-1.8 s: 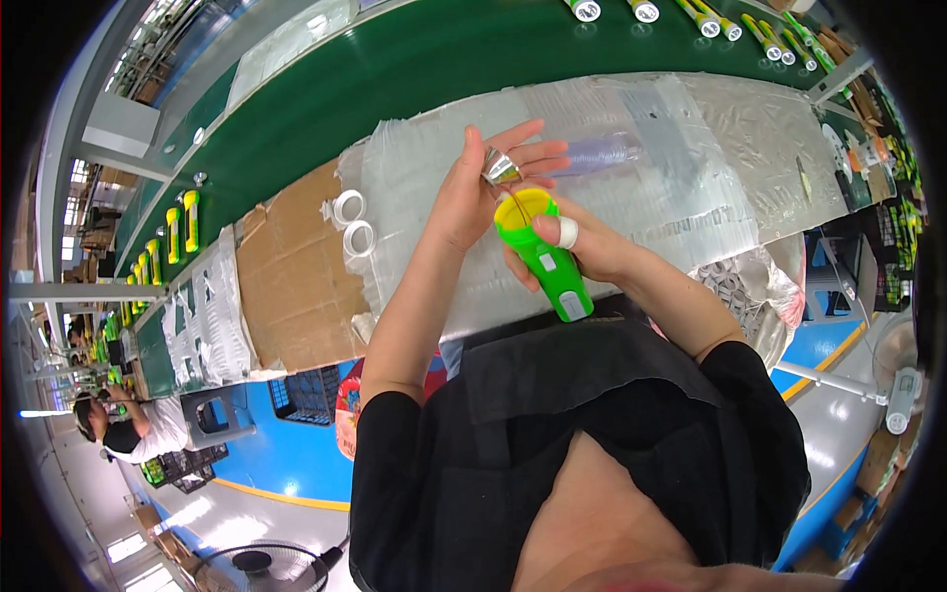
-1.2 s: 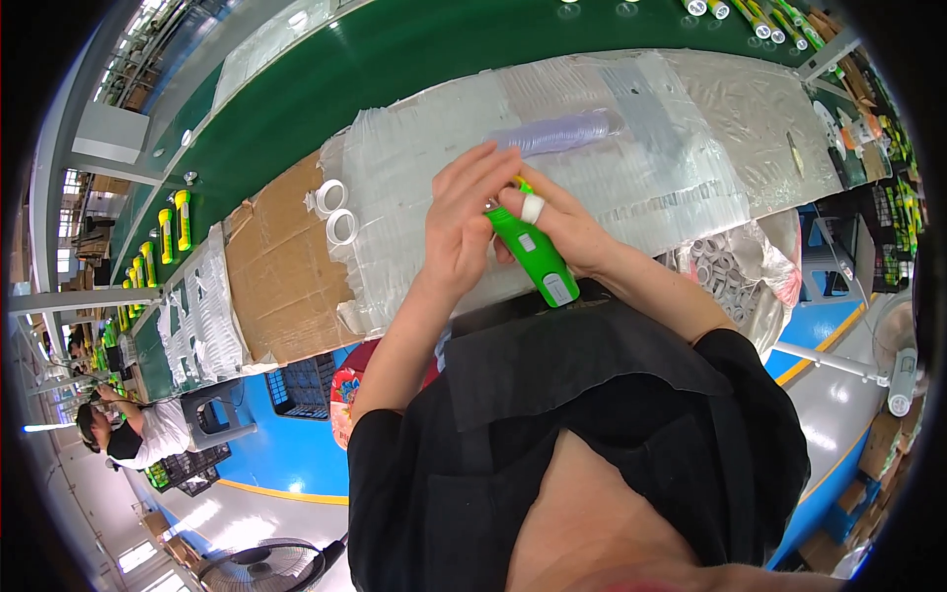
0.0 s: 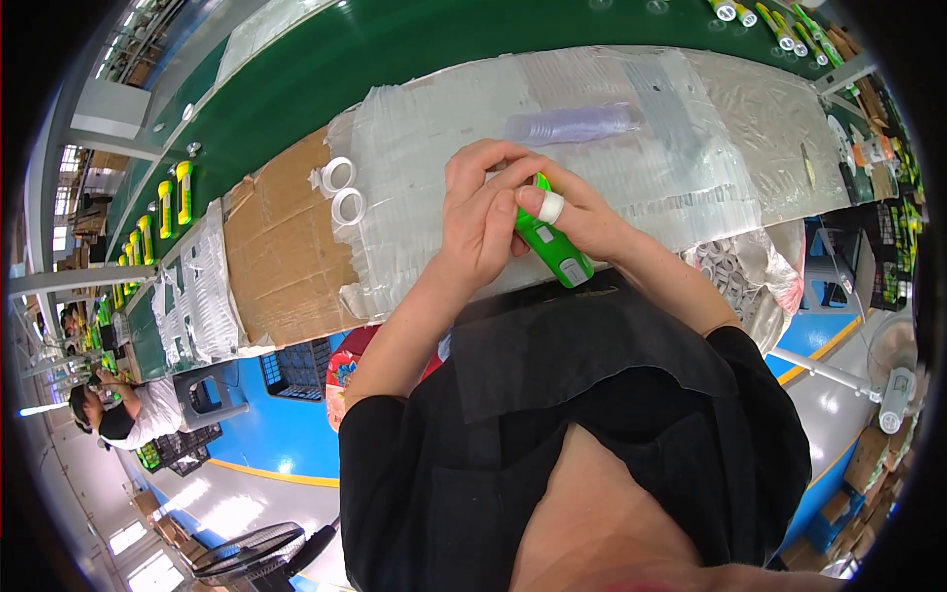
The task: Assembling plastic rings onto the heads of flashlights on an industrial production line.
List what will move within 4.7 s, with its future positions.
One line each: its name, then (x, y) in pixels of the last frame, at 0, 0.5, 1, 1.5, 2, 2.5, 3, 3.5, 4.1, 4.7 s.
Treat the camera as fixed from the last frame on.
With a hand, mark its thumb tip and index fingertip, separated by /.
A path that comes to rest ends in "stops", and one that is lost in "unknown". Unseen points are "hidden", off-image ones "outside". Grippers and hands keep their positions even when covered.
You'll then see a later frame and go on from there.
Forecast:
green and yellow flashlight: (550, 237) (547, 152) (547, 159) (560, 160) (569, 160) (567, 159) (556, 194) (430, 59) outside outside
green and yellow flashlight: (185, 192) (185, 192) (185, 192) (185, 192) (185, 192) (185, 192) (185, 192) (185, 192) (210, 155) (500, 142)
white plastic ring: (348, 207) (353, 203) (514, 113) (535, 115) (574, 117) (570, 109) (603, 131) (463, 26) outside outside
left hand: (512, 192)/(536, 162) (373, 202)/(333, 182) (516, 149)/(505, 129) (533, 156)/(532, 118) (585, 159)/(560, 115) (586, 146)/(559, 108) (572, 246)/(551, 89) (434, 95)/(410, 52) (226, 170)/(214, 182) (459, 127)/(443, 97)
right hand: (520, 188)/(499, 180) (533, 119)/(519, 94) (516, 131)/(507, 100) (544, 130)/(525, 72) (596, 140)/(581, 102) (584, 119)/(605, 86) (599, 166)/(591, 89) (454, 11)/(449, 12) outside (506, 130)/(492, 112)

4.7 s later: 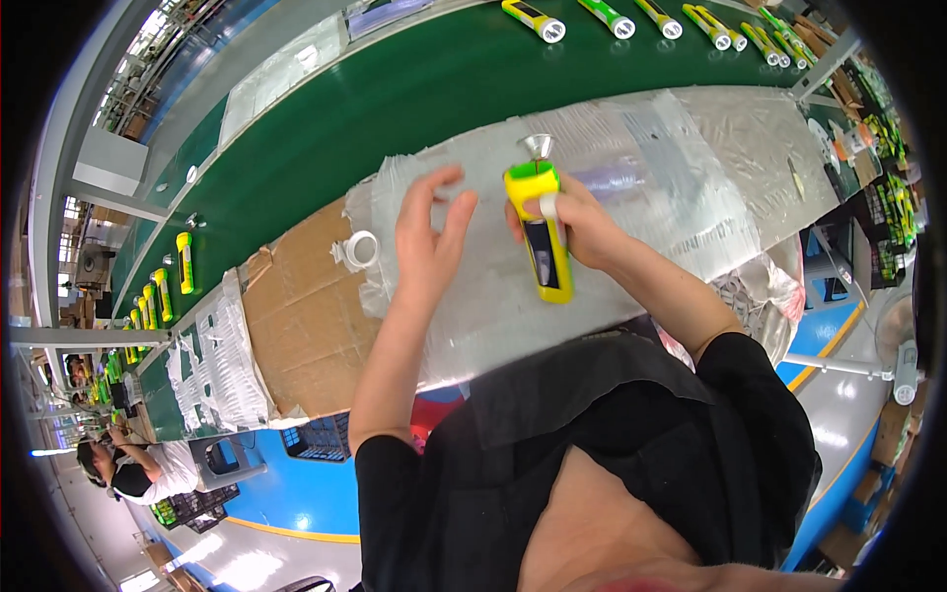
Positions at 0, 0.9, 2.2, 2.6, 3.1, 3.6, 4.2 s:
green and yellow flashlight: (542, 234) (623, 300) (601, 311) (570, 279) (579, 243) (602, 245) (629, 253)
white plastic ring: (361, 249) (361, 249) (361, 249) (361, 249) (423, 208) (547, 190) (603, 192)
left hand: (480, 202)/(461, 173) (543, 204)/(525, 167) (556, 271)/(571, 240) (468, 231)/(438, 190) (426, 207)/(413, 180) (553, 223)/(546, 194) (609, 224)/(590, 190)
right hand: (530, 207)/(511, 187) (593, 237)/(564, 223) (568, 267)/(534, 256) (541, 230)/(521, 212) (541, 208)/(525, 179) (556, 202)/(533, 174) (625, 193)/(598, 167)

